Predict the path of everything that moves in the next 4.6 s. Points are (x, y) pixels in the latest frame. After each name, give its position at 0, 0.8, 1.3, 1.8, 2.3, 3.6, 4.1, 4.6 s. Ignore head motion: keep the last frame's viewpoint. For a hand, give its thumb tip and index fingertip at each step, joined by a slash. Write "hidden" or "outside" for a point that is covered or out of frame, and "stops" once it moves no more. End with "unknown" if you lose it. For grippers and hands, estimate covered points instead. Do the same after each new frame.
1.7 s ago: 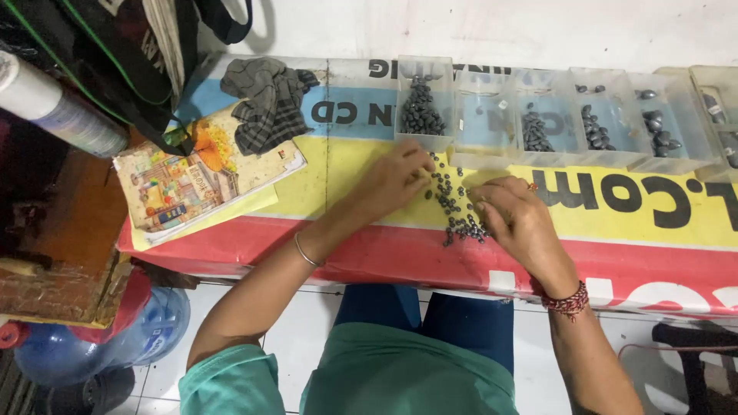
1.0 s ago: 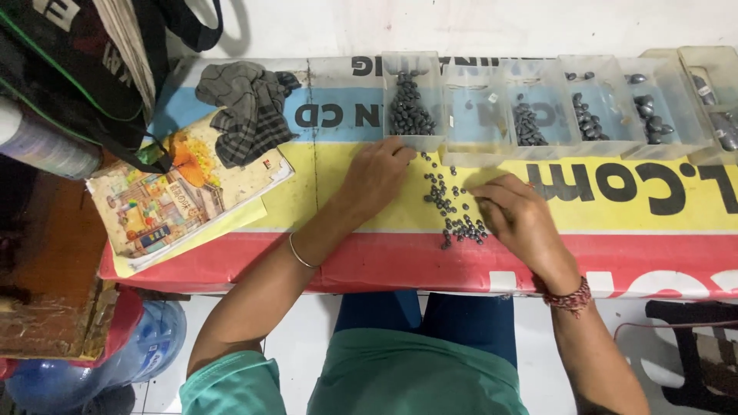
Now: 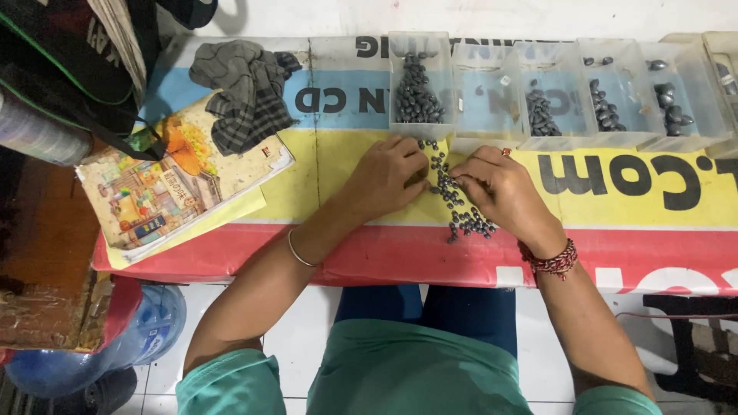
dark oval bead: hidden hidden (544, 117) (581, 115) (571, 117) hidden hidden hidden
left hand: (428, 180)/(422, 172) (427, 175)/(425, 169) (425, 180)/(417, 177) (423, 177)/(418, 174) (427, 176)/(424, 172) (423, 161)/(425, 158) (483, 162)/(488, 150) (486, 172)/(488, 162)
right hand: (459, 178)/(452, 176) (439, 193)/(434, 186) (548, 124)/(549, 114) (587, 118)/(589, 106) (579, 118)/(577, 105) (481, 183)/(475, 176) (502, 173)/(508, 160) (492, 175)/(500, 166)

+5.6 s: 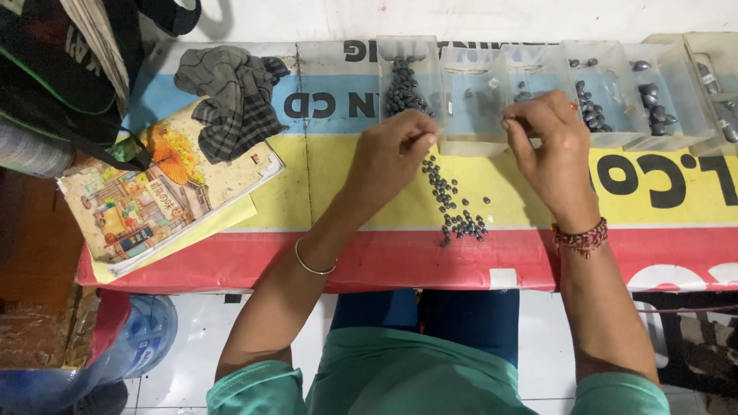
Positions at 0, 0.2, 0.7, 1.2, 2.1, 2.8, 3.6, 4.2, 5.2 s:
dark oval bead: hidden hidden (466, 202) (481, 169) (482, 171) (479, 170) (495, 142) hidden hidden
dark oval bead: hidden hidden hidden (460, 164) (475, 171) (473, 169) hidden hidden hidden
dark oval bead: hidden hidden hidden (486, 199) (486, 199) (486, 199) (486, 199) (486, 199) (490, 173)
left hand: (429, 137)/(433, 133) (415, 144)/(417, 145) (411, 152)/(410, 150) (454, 165)/(456, 160) (470, 170)/(471, 160) (469, 168)/(474, 161) (466, 144)/(463, 141) (454, 141)/(456, 132) (476, 172)/(478, 162)
right hand: (507, 116)/(507, 112) (508, 116)/(509, 104) (475, 206)/(465, 202) (477, 179)/(478, 167) (477, 177)/(485, 168) (477, 175)/(486, 168) (493, 140)/(498, 140) (484, 163)/(487, 169) (490, 180)/(486, 168)

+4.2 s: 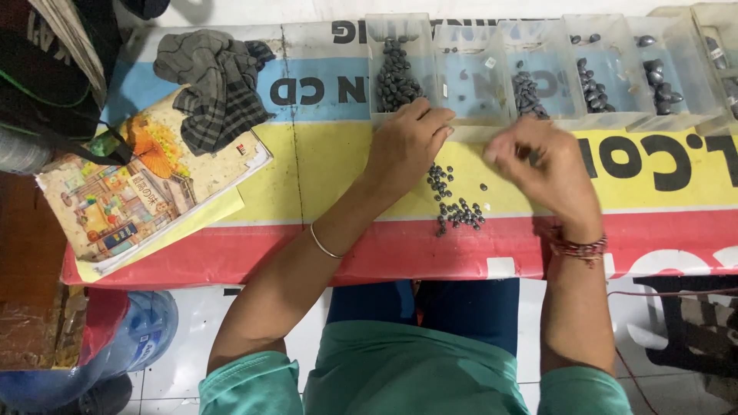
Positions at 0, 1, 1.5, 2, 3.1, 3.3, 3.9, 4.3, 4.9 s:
dark oval bead: (483, 187) (487, 160) (486, 158) (481, 153) (482, 148) (484, 147) (480, 144) hidden hidden
left hand: (450, 126)/(451, 117) (473, 159)/(474, 148) (472, 154)/(476, 147) (470, 150)/(471, 139) (466, 147)/(470, 136) (467, 148)/(468, 136) (465, 140)/(468, 133) (451, 113)/(456, 106) (406, 138)/(407, 144)
right hand: (481, 150)/(484, 155) (488, 167)/(483, 155) (486, 164)/(485, 151) (479, 157)/(482, 144) (478, 152)/(479, 139) (480, 150)/(477, 136) (479, 143)/(474, 135) (483, 114)/(488, 115) (460, 151)/(460, 149)

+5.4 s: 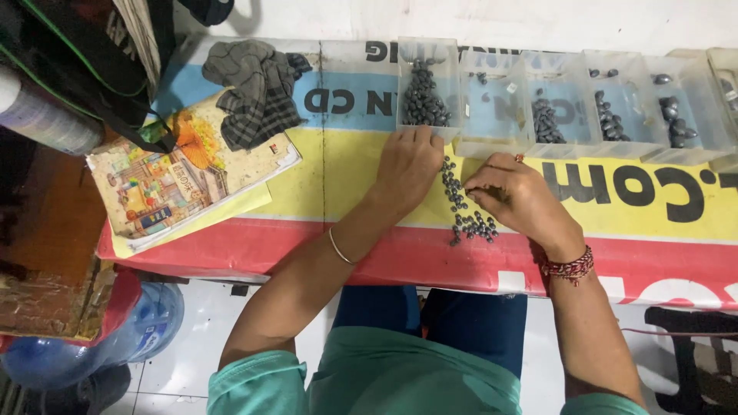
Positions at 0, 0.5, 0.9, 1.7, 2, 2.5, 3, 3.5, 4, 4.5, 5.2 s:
dark oval bead: (468, 193) (493, 167) (493, 166) (491, 168) (517, 148) hidden hidden hidden hidden hidden hidden
dark oval bead: hidden hidden hidden hidden hidden hidden hidden hidden (459, 175) (467, 173) (484, 164)
left hand: (427, 146)/(428, 153) (475, 170)/(481, 159) (481, 166)/(486, 152) (480, 171)/(489, 156) (478, 145)/(484, 134) (453, 129)/(453, 127) (435, 156)/(438, 165) (437, 161)/(440, 160) (435, 165)/(440, 161) (443, 171)/(449, 166) (470, 167)/(473, 159)
right hand: (471, 195)/(466, 188) (492, 174)/(495, 160) (493, 173)/(499, 163) (489, 173)/(494, 164) (514, 148)/(521, 142) (490, 150)/(491, 150) (460, 172)/(462, 169) (455, 173)/(453, 169) (461, 181)/(461, 175) (471, 176)/(471, 164) (485, 172)/(491, 159)

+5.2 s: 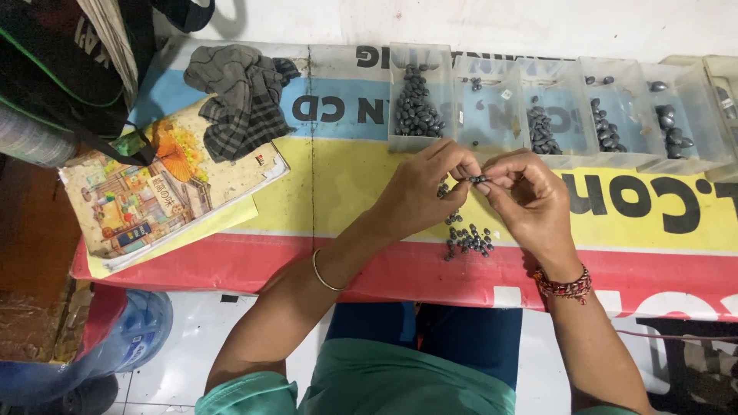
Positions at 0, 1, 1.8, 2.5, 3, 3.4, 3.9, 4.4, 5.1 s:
left hand: (466, 182)/(470, 174) (477, 181)/(479, 168) (426, 166)/(424, 168) (427, 167)/(428, 168) (424, 165)/(428, 163) (423, 163)/(426, 165) (427, 164)/(427, 167) (437, 168)/(439, 169) (464, 171)/(463, 166)
right hand: (482, 187)/(488, 173) (484, 183)/(488, 174) (463, 178)/(446, 168) (456, 182)/(447, 173) (454, 184)/(453, 177) (457, 176)/(452, 170) (461, 172)/(446, 164) (458, 175)/(456, 175) (474, 176)/(473, 164)

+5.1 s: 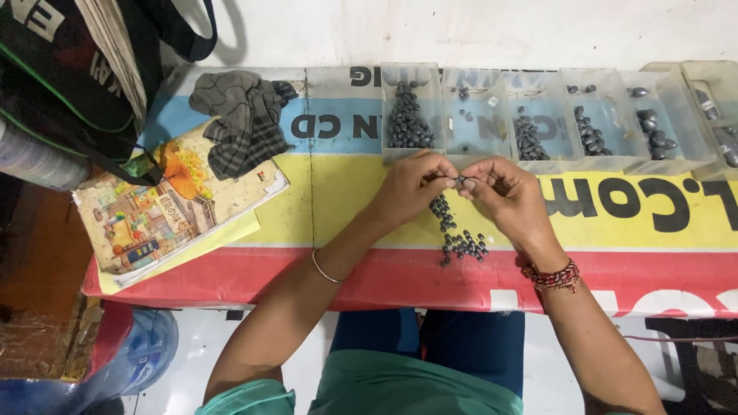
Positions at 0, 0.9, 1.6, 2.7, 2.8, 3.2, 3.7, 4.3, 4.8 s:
dark oval bead: hidden hidden hidden hidden (472, 178) (475, 175) (476, 163) hidden hidden
left hand: (454, 178)/(453, 174) (461, 180)/(463, 174) (452, 150)/(448, 147) (437, 167)/(435, 176) (434, 166)/(436, 176) (461, 174)/(461, 166) (467, 165)/(465, 157) (437, 193)/(432, 194) (444, 177)/(441, 177)
right hand: (463, 183)/(462, 172) (468, 182)/(474, 175) (486, 147)/(486, 150) (464, 189)/(465, 182) (473, 182)/(476, 174) (474, 177)/(476, 167) (478, 165)/(481, 163) (455, 196)/(449, 190) (487, 159)/(482, 156)

